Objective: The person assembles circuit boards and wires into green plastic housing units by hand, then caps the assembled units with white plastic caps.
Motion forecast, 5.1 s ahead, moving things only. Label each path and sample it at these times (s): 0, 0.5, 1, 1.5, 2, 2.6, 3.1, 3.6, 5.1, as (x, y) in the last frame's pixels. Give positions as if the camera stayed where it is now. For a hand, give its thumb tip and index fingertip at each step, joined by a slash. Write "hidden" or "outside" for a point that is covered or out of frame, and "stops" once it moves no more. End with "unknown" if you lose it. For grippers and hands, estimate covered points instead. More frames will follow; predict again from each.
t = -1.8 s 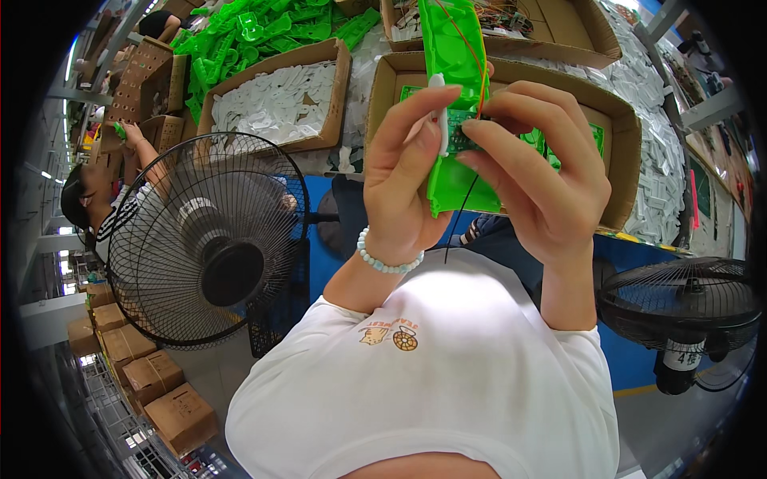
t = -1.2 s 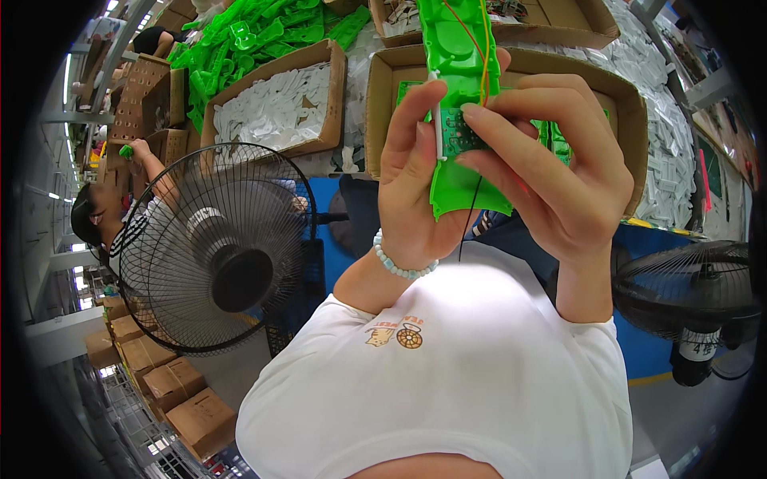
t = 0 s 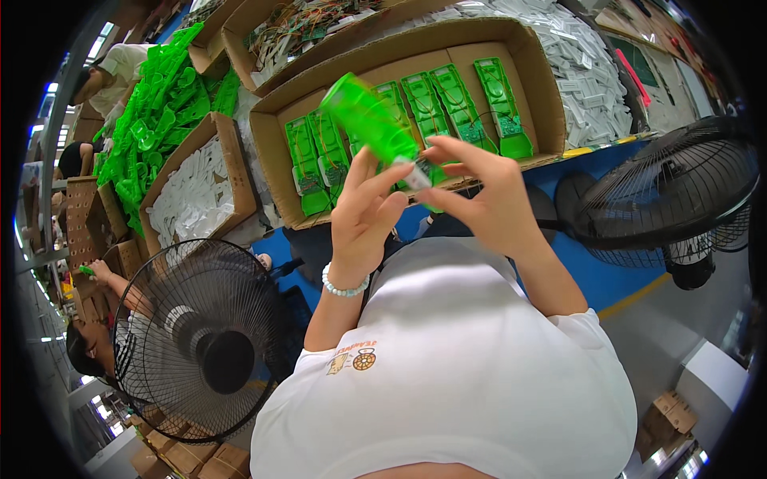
green plastic housing with circuit board and white cap: (381, 129) (521, 80) (512, 96) (512, 96) (507, 97) (506, 97) (504, 97) (494, 86) (496, 114)
left hand: (403, 199)/(408, 172) (352, 199)/(358, 184) (322, 200)/(328, 190) (300, 199)/(301, 187) (307, 200)/(304, 184) (306, 201)/(304, 185) (306, 201)/(306, 186) (303, 197)/(299, 180) (299, 184)/(296, 175)
right hand: (424, 196)/(435, 144) (524, 117)/(546, 102) (524, 129)/(539, 122) (528, 130)/(541, 119) (529, 132)/(542, 122) (501, 145)/(507, 142) (520, 131)/(532, 121) (500, 106)/(512, 103) outside

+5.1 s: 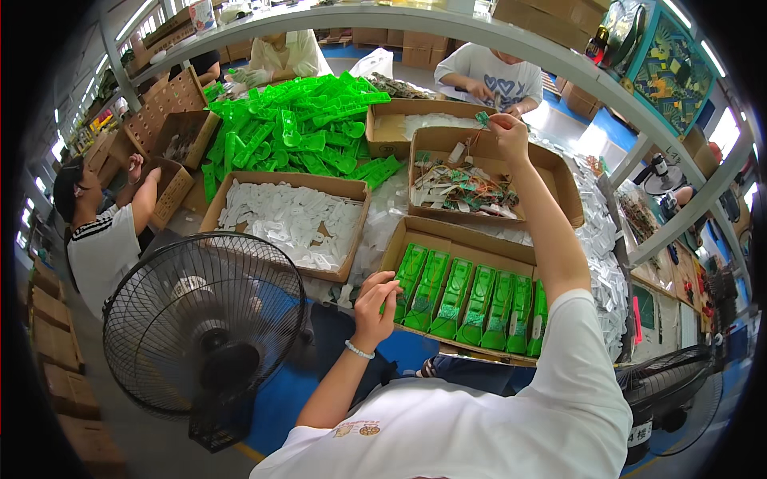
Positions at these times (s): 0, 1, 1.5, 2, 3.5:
small circuit board with wires and white piece: (483, 119) (480, 222) (460, 289) (448, 291) (491, 322)
left hand: (393, 290)/(397, 283) (442, 253)/(438, 215) (450, 303)/(454, 282) (439, 305)/(432, 278) (337, 138)/(333, 135)
right hand: (488, 124)/(489, 119) (499, 228)/(498, 213) (479, 288)/(480, 281) (463, 296)/(464, 286) (501, 326)/(504, 318)

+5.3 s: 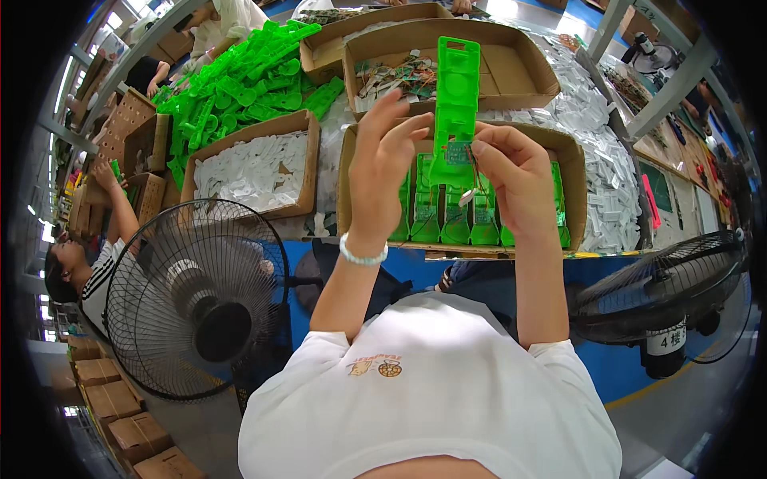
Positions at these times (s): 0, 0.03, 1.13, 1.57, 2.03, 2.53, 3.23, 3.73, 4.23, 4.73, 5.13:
small circuit board with wires and white piece: (459, 153) (456, 154) (439, 160) (436, 164) (439, 165) (439, 166) (440, 167) (434, 170) (440, 170) (444, 171) (447, 174)
green plastic housing: (455, 113) (452, 115) (436, 127) (436, 126) (440, 126) (439, 127) (437, 130) (438, 131) (443, 133) (443, 132) (448, 136)
left hand: (426, 157)/(431, 123) (422, 142)/(426, 106) (423, 158)/(423, 114) (421, 159)/(422, 114) (423, 162)/(425, 114) (422, 165)/(423, 113) (421, 160)/(421, 113) (446, 167)/(431, 124) (454, 166)/(440, 123) (427, 171)/(436, 123) (434, 173)/(442, 133)
right hand: (477, 145)/(472, 139) (475, 147)/(471, 140) (455, 152)/(455, 143) (454, 157)/(459, 142) (457, 158)/(462, 145) (455, 162)/(461, 148) (462, 161)/(464, 145) (461, 169)/(463, 154) (466, 167)/(467, 157) (453, 165)/(462, 148) (452, 169)/(462, 154)

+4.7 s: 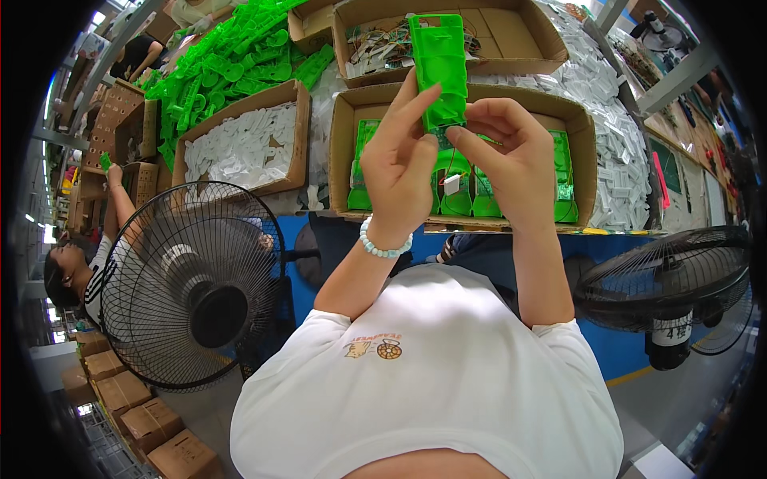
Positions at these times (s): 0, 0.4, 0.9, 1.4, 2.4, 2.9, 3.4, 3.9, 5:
small circuit board with wires and white piece: (443, 139) (447, 142) (432, 136) (427, 139) (443, 196) (433, 167) (418, 166) (417, 169) (412, 184)
green plastic housing: (442, 96) (448, 100) (426, 98) (421, 99) (468, 130) (424, 110) (419, 109) (424, 111) (446, 117)
left hand: (425, 139)/(434, 86) (433, 141)/(442, 96) (411, 135)/(418, 85) (405, 136)/(412, 89) (429, 197)/(407, 152) (402, 160)/(373, 95) (431, 158)/(383, 92) (435, 161)/(395, 94) (397, 190)/(386, 142)
right hand: (454, 132)/(464, 113) (453, 137)/(464, 120) (453, 127)/(453, 111) (448, 132)/(450, 116) (448, 201)/(471, 158) (460, 168)/(468, 139) (452, 165)/(465, 135) (455, 166)/(465, 142) (420, 191)/(454, 146)

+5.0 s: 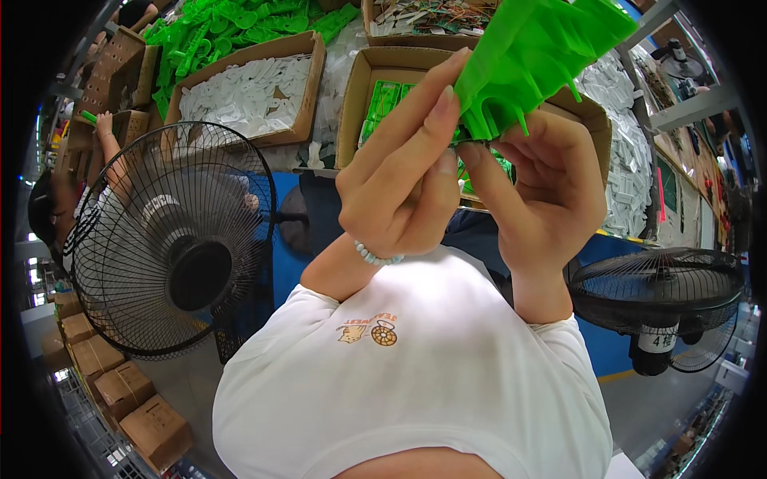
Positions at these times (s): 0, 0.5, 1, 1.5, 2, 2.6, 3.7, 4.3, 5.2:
small circuit board with wires and white piece: (460, 143) (446, 118) (434, 98) (424, 83) (400, 50) (368, 59) (438, 131) (441, 156) (436, 171)
green plastic housing: (509, 81) (547, 151) (464, 64) (424, 47) (394, 18) (355, 27) (449, 84) (460, 107) (459, 119)
left hand: (437, 147)/(446, 91) (437, 165)/(452, 144) (425, 127)/(396, 59) (388, 30)/outside outside (312, 27)/outside (411, 69)/(435, 38) (425, 95)/(455, 63) (414, 100)/(475, 108)
right hand: (466, 152)/(510, 113) (450, 178)/(506, 141) (440, 129)/(479, 99) (487, 111)/(494, 95) (418, 151)/(418, 130) (449, 161)/(441, 156) (510, 33)/(533, 13) (498, 41)/(500, 10) (496, 54)/(495, 38)

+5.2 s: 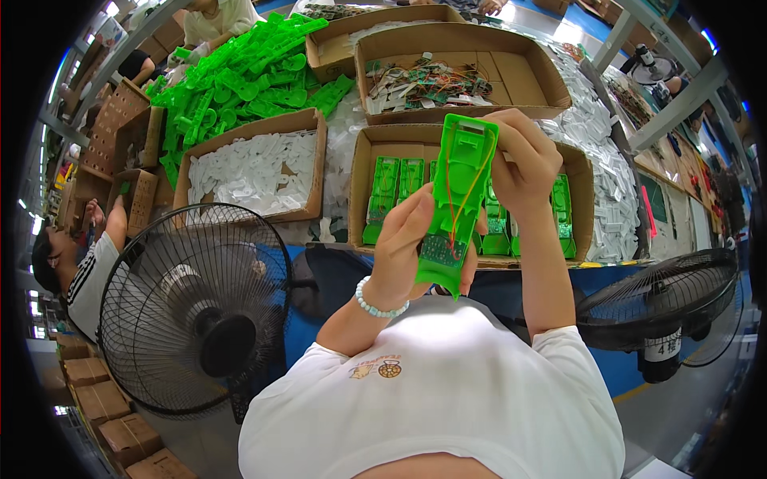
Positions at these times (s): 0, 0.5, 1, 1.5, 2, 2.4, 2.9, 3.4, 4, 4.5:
small circuit board with wires and white piece: (442, 250) (430, 226) (437, 228) (427, 206) (385, 206) (345, 266) (310, 324) (282, 284) (354, 236) hidden
green plastic housing: (457, 201) (441, 182) (447, 186) (424, 176) (379, 177) (336, 236) (296, 299) (262, 269) (337, 208) (375, 189)
white plastic cap: hidden hidden hidden hidden hidden hidden hidden (248, 145) (368, 247) (392, 228)
left hand: (419, 192)/(469, 190) (409, 178)/(426, 173) (422, 191)/(422, 180) (403, 164)/(413, 152) (348, 168)/(367, 152) (311, 234)/(340, 222) (279, 308)/(290, 278) (247, 275)/(240, 236) (327, 208)/(328, 167) (377, 193)/(363, 158)
right hand: (483, 134)/(481, 121) (464, 179)/(442, 148) (453, 180)/(440, 157) (463, 180)/(463, 152) (411, 253)/(407, 236) (328, 177)/(324, 168) (276, 167)/(279, 160) (251, 135)/(247, 127) (385, 232)/(372, 227) (406, 216)/(390, 202)

